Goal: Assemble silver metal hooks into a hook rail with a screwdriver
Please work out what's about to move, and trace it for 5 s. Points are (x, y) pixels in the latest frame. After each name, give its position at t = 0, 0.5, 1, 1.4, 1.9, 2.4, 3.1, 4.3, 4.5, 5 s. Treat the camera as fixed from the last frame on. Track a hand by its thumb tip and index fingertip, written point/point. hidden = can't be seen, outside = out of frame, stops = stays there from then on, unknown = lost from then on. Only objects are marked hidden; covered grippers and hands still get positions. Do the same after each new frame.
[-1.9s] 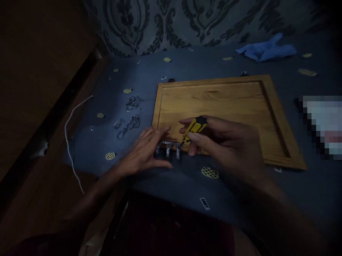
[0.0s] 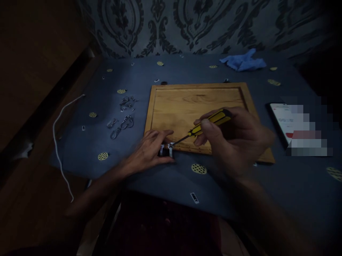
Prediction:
yellow and black screwdriver: (202, 127) (193, 129) (189, 131) (183, 129) (181, 130) (208, 128) (190, 131) (187, 132) stops
right hand: (196, 118)/(201, 123) (181, 128)/(191, 128) (177, 134)/(185, 129) (169, 133)/(182, 131) (168, 136)/(185, 131) (185, 126)/(202, 129) (177, 130)/(190, 135) (176, 134)/(184, 138) (173, 134)/(189, 139) (176, 135)/(194, 142)

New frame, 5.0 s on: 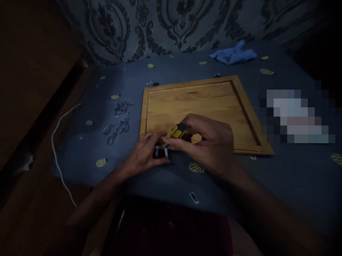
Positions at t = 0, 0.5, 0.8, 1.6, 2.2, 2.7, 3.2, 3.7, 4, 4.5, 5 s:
yellow and black screwdriver: (176, 133) (183, 128) (180, 129) (190, 128) (178, 129) (176, 133) (192, 125) (180, 129) (176, 132) (175, 135) (182, 128)
right hand: (164, 135)/(182, 141) (168, 127)/(189, 136) (167, 128)/(185, 138) (170, 127)/(191, 136) (166, 129)/(184, 138) (168, 139)/(170, 141) (174, 125)/(191, 136) (167, 129)/(183, 137) (163, 135)/(172, 135) (163, 135)/(185, 145) (168, 128)/(187, 138)

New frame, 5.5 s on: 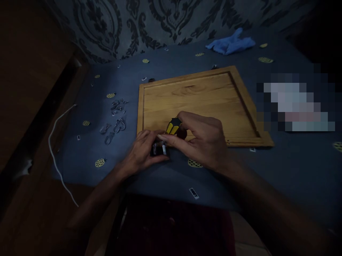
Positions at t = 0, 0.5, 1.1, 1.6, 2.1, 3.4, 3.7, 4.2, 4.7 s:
yellow and black screwdriver: (171, 129) (170, 128) (178, 123) (172, 124) (170, 129) (167, 131) (166, 133) (160, 132) (158, 133)
left hand: (171, 157)/(165, 137) (170, 157)/(166, 134) (172, 158)/(166, 133) (171, 158)/(165, 135) (171, 157)/(166, 134) (157, 143)/(156, 111) (167, 136)/(188, 118) (165, 138)/(160, 128) (163, 139)/(159, 127)
right hand: (160, 131)/(177, 138) (161, 136)/(168, 140) (166, 123)/(179, 131) (161, 128)/(176, 135) (162, 135)/(172, 142) (158, 140)/(159, 139) (161, 148)/(162, 136) (162, 158)/(159, 143) (157, 157)/(159, 142)

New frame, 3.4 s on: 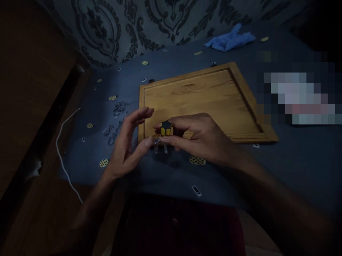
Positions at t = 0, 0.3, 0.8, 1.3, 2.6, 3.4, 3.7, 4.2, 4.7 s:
yellow and black screwdriver: (166, 129) (165, 131) (159, 130) (157, 132) (155, 131) (158, 131) (156, 128) (160, 128) (160, 127)
left hand: (156, 141)/(154, 110) (165, 134)/(184, 115) (164, 136)/(159, 127) (162, 137)/(158, 125) (166, 132)/(155, 125) (167, 137)/(162, 127) (159, 133)/(161, 114) (163, 127)/(167, 109) (161, 128)/(166, 110)
right hand: (158, 138)/(159, 137) (161, 146)/(163, 134) (164, 157)/(161, 142) (159, 156)/(161, 141) stops

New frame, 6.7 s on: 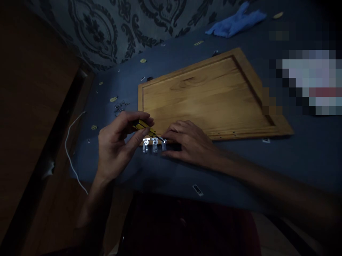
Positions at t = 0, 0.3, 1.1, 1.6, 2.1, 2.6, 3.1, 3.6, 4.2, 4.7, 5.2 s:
left hand: (150, 128)/(151, 117) (155, 130)/(153, 116) (153, 129)/(154, 117) (161, 133)/(150, 126) (158, 133)/(152, 125) (147, 129)/(141, 120) (152, 133)/(150, 125) (153, 133)/(151, 126) (155, 130)/(151, 123) (158, 134)/(151, 128) (157, 134)/(154, 128)

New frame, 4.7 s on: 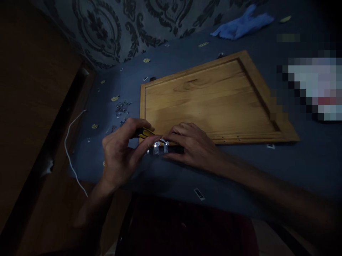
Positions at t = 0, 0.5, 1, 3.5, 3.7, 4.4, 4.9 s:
yellow and black screwdriver: (149, 134) (150, 134) (144, 132) (180, 132) (189, 127) (199, 121) (189, 123)
left hand: (161, 136)/(154, 130) (161, 137)/(158, 130) (151, 133)/(151, 126) (194, 131)/(192, 134) (204, 137)/(196, 118) (174, 160)/(164, 132) (175, 158)/(164, 134)
right hand: (160, 156)/(162, 141) (160, 156)/(162, 140) (161, 156)/(163, 141) (179, 142)/(173, 128) (184, 136)/(181, 122) (189, 125)/(191, 112) (178, 128)/(178, 115)

